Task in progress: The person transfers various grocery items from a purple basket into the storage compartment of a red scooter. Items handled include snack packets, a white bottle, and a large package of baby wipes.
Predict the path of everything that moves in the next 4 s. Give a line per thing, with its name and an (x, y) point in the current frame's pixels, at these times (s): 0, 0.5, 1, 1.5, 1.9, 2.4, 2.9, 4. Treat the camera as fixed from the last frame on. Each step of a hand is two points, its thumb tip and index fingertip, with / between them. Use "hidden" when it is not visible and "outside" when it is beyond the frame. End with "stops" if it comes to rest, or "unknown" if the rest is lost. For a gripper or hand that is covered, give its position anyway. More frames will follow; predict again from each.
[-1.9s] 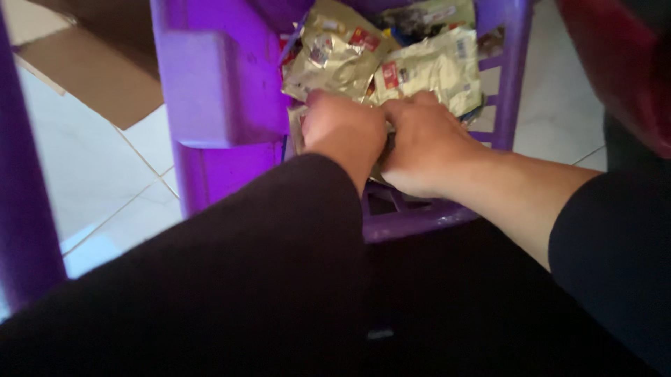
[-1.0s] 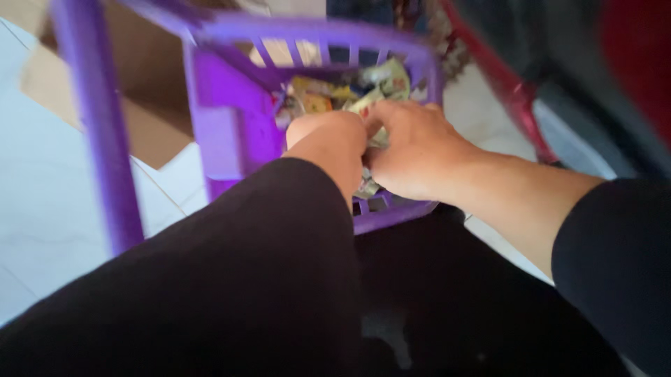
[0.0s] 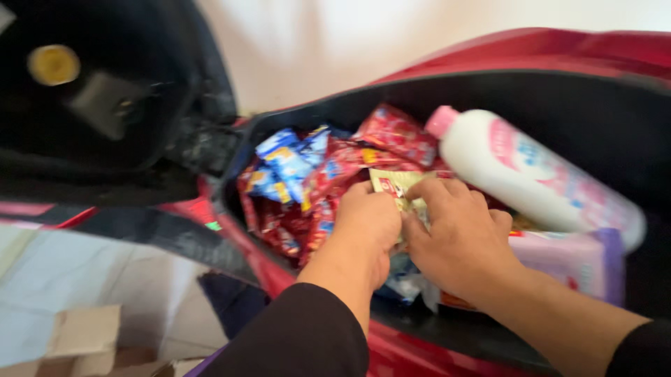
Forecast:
gold snack packet: (402, 194) (432, 202) stops
white, blue and yellow sachet strip: hidden hidden hidden hidden outside (231, 342) (218, 330) (253, 272)
left hand: (398, 193)/(403, 175) (317, 200)/(297, 190) (197, 326)/(183, 330) (239, 354)/(237, 353) (254, 363)/(253, 361) (234, 345)/(234, 348) (192, 335)/(201, 333) (202, 276)/(216, 248)
right hand: (404, 221)/(411, 194) (346, 225)/(341, 197) (209, 331)/(203, 315) (239, 365)/(234, 354) (255, 364)/(251, 352) (245, 358)/(234, 328) (214, 324)/(211, 326) (252, 249)/(227, 251)

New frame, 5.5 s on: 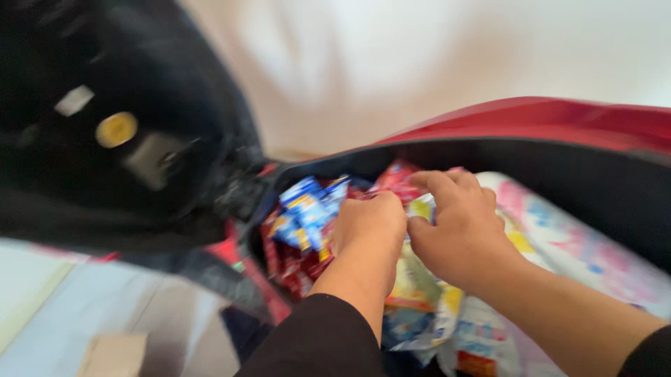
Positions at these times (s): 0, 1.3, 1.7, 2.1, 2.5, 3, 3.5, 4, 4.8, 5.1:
white, blue and yellow sachet strip: (446, 262) hidden hidden hidden hidden hidden (435, 236) stops
gold snack packet: hidden (266, 374) (287, 376) outside outside (233, 298) (325, 265) (341, 302) stops
left hand: (385, 199)/(371, 213) outside outside outside outside (247, 300)/(250, 292) (342, 272)/(343, 271) (301, 287)/(279, 293) outside/(251, 375) outside
right hand: (412, 218)/(414, 177) outside/(273, 367) outside/(290, 375) outside outside/(261, 376) (250, 314)/(257, 301) (337, 275)/(343, 260) (296, 286)/(301, 262) outside/(264, 362) outside/(269, 364)

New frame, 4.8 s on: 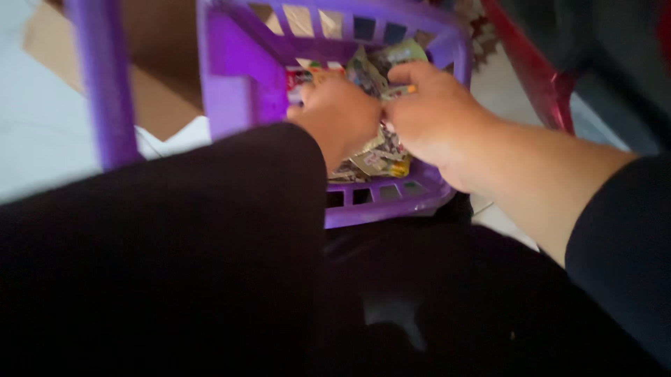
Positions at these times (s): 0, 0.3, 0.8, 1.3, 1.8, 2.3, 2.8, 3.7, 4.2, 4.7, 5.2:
gold snack packet: (380, 120) (386, 137) (407, 69) outside outside outside stops
gold snack packet: hidden hidden hidden hidden hidden hidden hidden (348, 155) (365, 147) (421, 74) hidden
left hand: (371, 116)/(338, 86) (364, 131)/(366, 130) (414, 33)/outside unknown
right hand: (385, 117)/(393, 79) (376, 125)/(388, 92) (502, 3)/(473, 33) unknown

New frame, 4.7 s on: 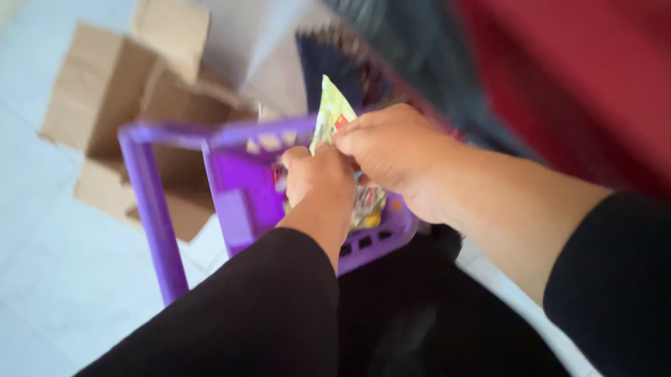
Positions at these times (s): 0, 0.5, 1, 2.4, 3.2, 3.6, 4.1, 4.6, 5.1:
gold snack packet: (333, 120) hidden hidden hidden hidden hidden outside stops
gold snack packet: hidden hidden hidden (343, 184) (331, 182) (377, 97) hidden hidden hidden

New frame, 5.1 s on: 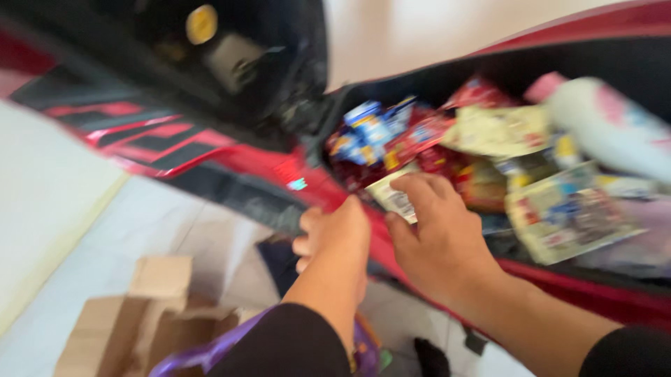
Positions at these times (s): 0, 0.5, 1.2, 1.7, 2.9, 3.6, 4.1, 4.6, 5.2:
gold snack packet: hidden hidden (314, 307) (328, 306) (449, 203) (558, 237) hidden hidden hidden
left hand: (357, 202)/(312, 213) (308, 305)/(304, 293) (311, 322)/(309, 320) (325, 321)/(323, 318) (421, 200)/(430, 198) (517, 223)/(518, 223) (326, 258)/(328, 255) (299, 300)/(300, 301) (319, 343)/(316, 343)
right hand: (392, 217)/(395, 184) (333, 286)/(333, 261) (313, 310)/(318, 299) (320, 313)/(326, 303) (442, 227)/(452, 201) (556, 239)/(574, 211) (332, 265)/(329, 254) (303, 307)/(303, 291) (316, 337)/(321, 325)

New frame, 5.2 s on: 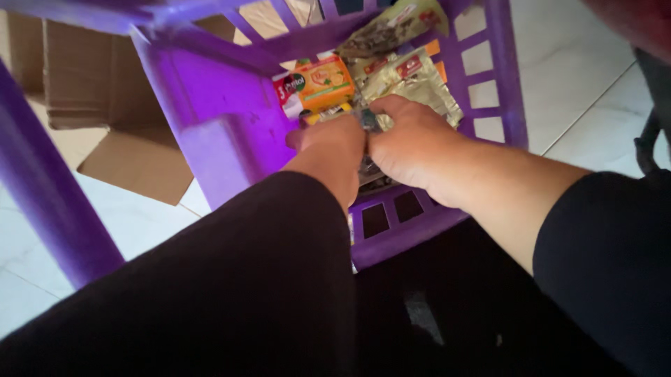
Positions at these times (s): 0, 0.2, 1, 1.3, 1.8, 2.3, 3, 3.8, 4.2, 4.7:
gold snack packet: (369, 141) (366, 127) hidden hidden hidden hidden hidden hidden hidden hidden
gold snack packet: (417, 89) (417, 89) (417, 89) (417, 89) (417, 89) (417, 89) (417, 89) (353, 85) (360, 96) (346, 81)

